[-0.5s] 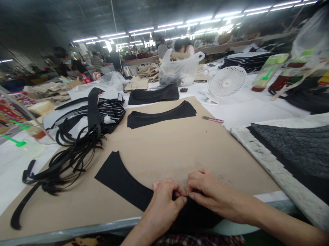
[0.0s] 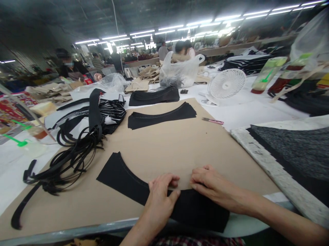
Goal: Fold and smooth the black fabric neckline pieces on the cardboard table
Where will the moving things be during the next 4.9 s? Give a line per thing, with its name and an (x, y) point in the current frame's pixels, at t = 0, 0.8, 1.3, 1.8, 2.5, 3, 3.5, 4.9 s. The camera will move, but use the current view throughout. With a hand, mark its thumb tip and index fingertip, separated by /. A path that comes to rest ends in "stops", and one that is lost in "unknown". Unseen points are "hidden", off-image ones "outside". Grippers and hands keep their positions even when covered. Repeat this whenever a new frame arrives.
curved black fabric neckline piece: (145, 194) (142, 193) (155, 198) (152, 197) (176, 203) (164, 206) (165, 215) (182, 206)
left hand: (175, 192)/(180, 183) (168, 206)/(178, 192) (148, 200)/(152, 186) (140, 195)/(145, 182) (166, 199)/(170, 186) unknown
right hand: (192, 184)/(197, 194) (203, 194)/(189, 194) (205, 199)/(187, 192) (204, 200)/(187, 192) (199, 195)/(193, 187) (202, 201)/(197, 199) (212, 217)/(209, 231) (242, 233)/(224, 229)

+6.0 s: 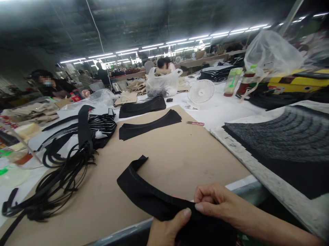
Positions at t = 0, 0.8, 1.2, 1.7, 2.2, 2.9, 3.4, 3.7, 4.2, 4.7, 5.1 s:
curved black fabric neckline piece: (167, 208) (159, 199) (158, 200) (158, 203) (158, 203) (160, 205) (160, 207) (159, 205) (160, 205) (160, 205) (158, 203)
left hand: (188, 208)/(185, 202) (174, 194)/(172, 191) (176, 196)/(174, 194) (179, 204)/(176, 202) (178, 201)/(177, 200) (177, 203)/(176, 202) (177, 210)/(179, 206) (180, 208)/(179, 204) (174, 200)/(173, 197) (177, 201)/(175, 200) (172, 197)/(170, 197)
right hand: (194, 207)/(200, 210) (186, 189)/(180, 198) (187, 188)/(181, 200) (187, 192)/(183, 206) (187, 195)/(182, 207) (186, 195)/(184, 206) (185, 201)/(184, 212) (184, 198)/(184, 211) (185, 191)/(185, 200) (183, 196)/(182, 203) (181, 182)/(182, 188)

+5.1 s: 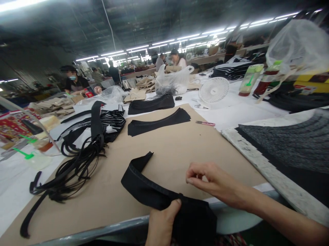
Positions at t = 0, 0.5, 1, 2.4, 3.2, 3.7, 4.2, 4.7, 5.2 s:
curved black fabric neckline piece: (164, 200) (164, 200) (164, 201) (162, 205) (165, 208) (163, 205) (165, 208) stops
left hand: (180, 196)/(177, 195) (179, 195)/(177, 196) (178, 194)/(173, 191) (178, 199)/(174, 199) (187, 204)/(183, 204) (179, 198)/(174, 198) (185, 206)/(180, 204) (184, 208)/(183, 206) (183, 210)/(183, 205)
right hand: (189, 182)/(190, 189) (193, 198)/(188, 199) (189, 193)/(186, 197) (188, 191)/(188, 201) (189, 197)/(189, 209) (190, 190)/(191, 200) (189, 196)/(189, 209) (188, 200)/(189, 213) (191, 196)/(191, 206)

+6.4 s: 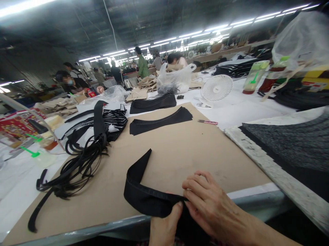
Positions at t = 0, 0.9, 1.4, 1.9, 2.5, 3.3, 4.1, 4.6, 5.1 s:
curved black fabric neckline piece: (164, 205) (168, 208) (165, 203) (172, 191) (167, 191) stops
left hand: (179, 201)/(180, 203) (187, 208)/(184, 202) (185, 196)/(186, 193) (181, 207)/(183, 202) (185, 194)/(192, 182) (186, 195)/(191, 182) (188, 195)/(193, 182) (188, 197)/(192, 182) (188, 194)/(193, 180)
right hand: (190, 200)/(184, 203) (193, 199)/(191, 207) (191, 191)/(182, 184) (204, 179)/(197, 181) (206, 184)/(198, 180) (201, 181)/(197, 183) (199, 179)/(199, 187) (201, 180)/(199, 187) (206, 179)/(199, 184)

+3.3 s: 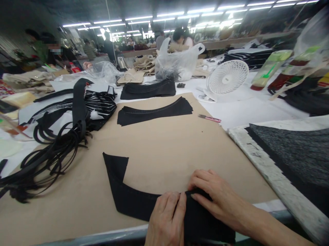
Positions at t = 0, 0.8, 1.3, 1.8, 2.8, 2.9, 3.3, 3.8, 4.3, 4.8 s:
left hand: (177, 211)/(184, 194) (179, 210)/(187, 194) (179, 212)/(186, 193) (179, 208)/(187, 191) (177, 204)/(187, 198) (178, 203)/(187, 197) (181, 198)/(189, 202) (182, 196)/(190, 201) (181, 198)/(190, 200) (181, 194)/(186, 199)
right hand: (196, 192)/(192, 195) (195, 192)/(193, 200) (197, 193)/(193, 200) (204, 193)/(194, 197) (200, 196)/(192, 199) (201, 196)/(192, 197) (202, 196)/(198, 203) (207, 205)/(194, 200) stops

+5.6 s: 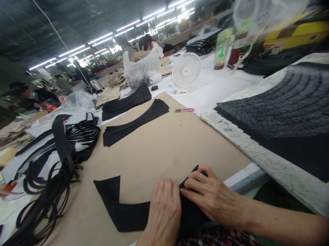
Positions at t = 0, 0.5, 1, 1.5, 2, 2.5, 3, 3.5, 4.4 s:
left hand: (167, 197)/(179, 194) (167, 189)/(174, 194) (171, 193)/(179, 194) (168, 189)/(176, 191) (171, 213)/(176, 197) (169, 213)/(174, 194) (167, 215)/(172, 195) (168, 214)/(172, 194) (166, 207)/(173, 190)
right hand: (192, 194)/(183, 194) (191, 194)/(183, 194) (191, 195)/(182, 193) (190, 195)/(181, 193) (189, 191)/(181, 191) (179, 190)/(177, 192) (176, 186)/(178, 193) (180, 191)/(176, 196) (184, 189)/(180, 193)

